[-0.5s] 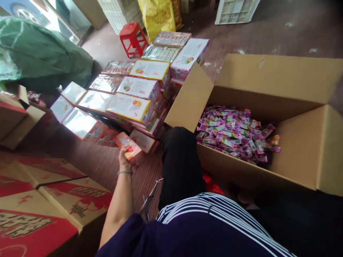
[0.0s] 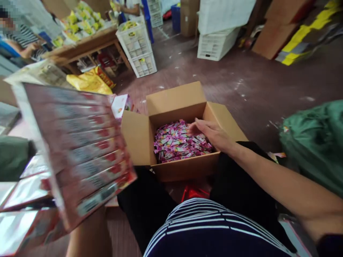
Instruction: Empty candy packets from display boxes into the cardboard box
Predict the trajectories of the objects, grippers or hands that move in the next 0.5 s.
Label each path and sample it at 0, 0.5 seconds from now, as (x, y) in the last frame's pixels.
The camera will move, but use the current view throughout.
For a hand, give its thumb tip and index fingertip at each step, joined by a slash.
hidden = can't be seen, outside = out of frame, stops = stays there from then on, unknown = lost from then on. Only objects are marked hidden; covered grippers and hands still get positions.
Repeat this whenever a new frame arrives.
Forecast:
red candy display box: (132, 175) (172, 129)
right hand: (194, 121)/(189, 132) (185, 107)/(178, 112)

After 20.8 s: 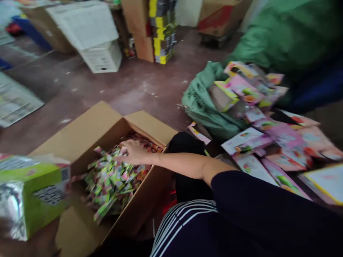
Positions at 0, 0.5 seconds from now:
right hand: (113, 162)/(119, 149) (163, 128)/(174, 107)

